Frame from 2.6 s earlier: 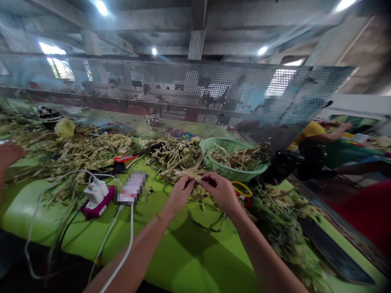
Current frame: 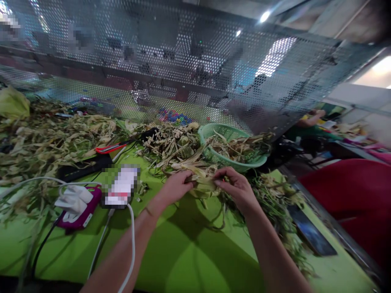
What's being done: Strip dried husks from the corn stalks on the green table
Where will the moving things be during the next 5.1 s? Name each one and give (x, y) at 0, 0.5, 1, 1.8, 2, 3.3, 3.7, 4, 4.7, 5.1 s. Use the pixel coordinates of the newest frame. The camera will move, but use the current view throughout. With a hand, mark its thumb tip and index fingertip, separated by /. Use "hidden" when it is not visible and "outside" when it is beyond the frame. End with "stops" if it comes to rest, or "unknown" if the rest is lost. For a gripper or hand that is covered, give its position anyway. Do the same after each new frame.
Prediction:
dried corn stalk piece with pale husks: (202, 178) (198, 172) (197, 169) (190, 165) (194, 167) (190, 166) (192, 167) (193, 168) (194, 169) (195, 171)
left hand: (195, 184)/(197, 183) (192, 176)/(192, 175) (192, 176)/(194, 177) (184, 162)/(179, 167) (193, 168)/(188, 170) (194, 171)/(189, 175) (198, 171)/(195, 169) (198, 175)/(197, 171) (196, 175)/(194, 173) (194, 176)/(195, 175)
right hand: (216, 181)/(215, 178) (219, 172)/(222, 164) (203, 177)/(205, 180) (229, 167)/(232, 163) (209, 175)/(210, 165) (201, 177)/(196, 172) (200, 170)/(199, 171) (199, 175)/(200, 175) (201, 176)/(199, 178) (202, 178)/(201, 179)

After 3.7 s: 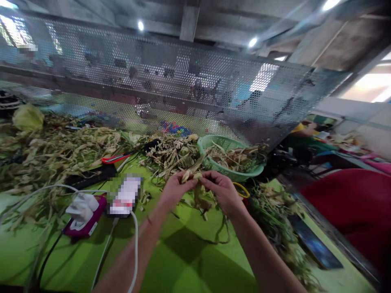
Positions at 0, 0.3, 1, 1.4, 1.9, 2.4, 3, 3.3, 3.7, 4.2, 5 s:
dried corn stalk piece with pale husks: (192, 176) (194, 177) (194, 178) (195, 180) (195, 179) (193, 175) (164, 167) (170, 168) (191, 175) (194, 178) (195, 178)
left hand: (198, 179)/(195, 178) (198, 183)/(198, 180) (197, 183)/(195, 182) (195, 185)/(195, 184) (197, 183)/(196, 183) (195, 177)/(192, 177) (171, 163)/(165, 168) (178, 166)/(173, 171) (197, 180)/(196, 177) (197, 183)/(196, 183) (192, 183)/(195, 182)
right hand: (200, 178)/(199, 179) (199, 183)/(200, 183) (201, 185)/(200, 186) (202, 186)/(201, 188) (202, 184)/(200, 184) (206, 176)/(206, 179) (265, 164)/(267, 166) (304, 167)/(316, 169) (206, 179)/(204, 174) (202, 185)/(202, 187) (203, 186)/(207, 191)

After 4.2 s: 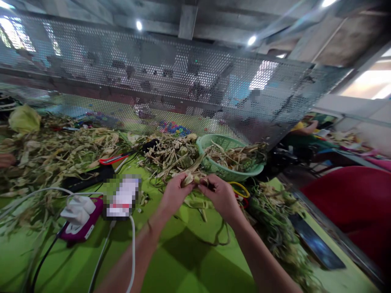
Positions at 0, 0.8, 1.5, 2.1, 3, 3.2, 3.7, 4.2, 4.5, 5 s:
dried corn stalk piece with pale husks: (192, 178) (193, 179) (195, 179) (160, 165) (194, 177) stops
left hand: (195, 184)/(195, 183) (191, 184)/(193, 183) (199, 182)/(196, 184) (161, 160)/(159, 164) (193, 179)/(190, 177) (199, 183)/(197, 179) (199, 184)/(198, 179) (191, 178)/(190, 177) (193, 178)/(190, 179) (197, 182)/(197, 180)
right hand: (200, 185)/(201, 187) (202, 186)/(206, 192) (206, 181)/(207, 184) (251, 166)/(253, 170) (207, 183)/(210, 186) (200, 184)/(202, 186) (200, 183)/(202, 185) (203, 183)/(204, 184) (203, 188)/(202, 187) (201, 182)/(203, 179)

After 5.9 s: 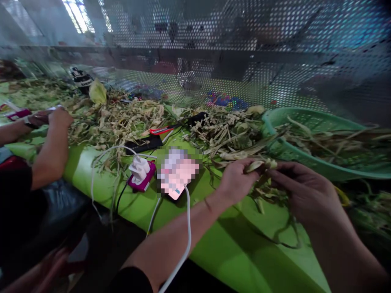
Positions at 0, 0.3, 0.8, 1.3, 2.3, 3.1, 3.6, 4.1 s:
dried corn stalk piece with pale husks: (261, 165) (263, 166) (265, 168) (265, 167) (277, 169) (275, 179) (272, 178) (262, 173)
left hand: (264, 171)/(279, 166) (261, 173)/(277, 167) (265, 174)/(277, 166) (269, 175)/(277, 168) (275, 180)/(281, 179) (282, 188)/(278, 194) unknown
right hand: (268, 172)/(271, 167) (267, 172)/(275, 166) (270, 170)/(279, 165) (272, 168)/(277, 163) (285, 165)/(272, 164) (334, 154)/(330, 173) (357, 152)/(351, 176) (365, 154)/(346, 175)

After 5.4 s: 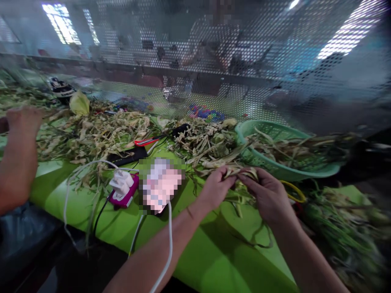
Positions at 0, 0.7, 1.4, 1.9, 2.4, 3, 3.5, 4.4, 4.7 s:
dried corn stalk piece with pale husks: (238, 173) (245, 174) (242, 180) (255, 177) (237, 171) (235, 170) (230, 166) (246, 172) (247, 176)
left hand: (237, 177)/(237, 180) (244, 175)/(242, 181) (248, 187)/(243, 190) (252, 185)/(250, 194) (228, 170)/(227, 177) (234, 175)/(230, 178) (224, 169)/(218, 161) (241, 177)/(240, 175) (245, 177)/(240, 170)
right hand: (238, 178)/(240, 171) (248, 175)/(247, 176) (239, 185)/(235, 178) (260, 174)/(259, 173) (297, 169)/(289, 169) (260, 177)/(260, 179) (285, 173)/(282, 170) (290, 165)/(271, 166) (285, 166)/(263, 163)

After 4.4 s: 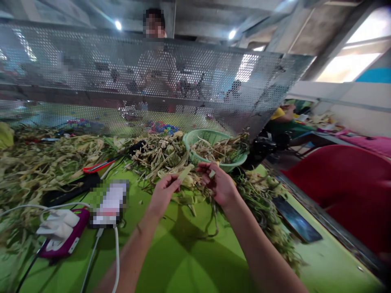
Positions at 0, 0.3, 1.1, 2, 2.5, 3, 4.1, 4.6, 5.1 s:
dried corn stalk piece with pale husks: (185, 174) (186, 178) (181, 176) (171, 179) (165, 181) (172, 186) (183, 181) stops
left hand: (181, 179)/(183, 178) (182, 179)/(181, 174) (180, 178)/(178, 175) (166, 172)/(166, 177) (155, 168)/(154, 177) (174, 175)/(174, 180) (188, 182)/(191, 183) (184, 180)/(182, 184) (187, 182)/(186, 185)
right hand: (210, 162)/(201, 166) (206, 163)/(195, 164) (183, 185)/(183, 189) (185, 194)/(186, 200) (187, 189)/(183, 192) (189, 175)/(180, 176) (184, 178)/(177, 172) (189, 176)/(190, 178) (187, 180)/(188, 177)

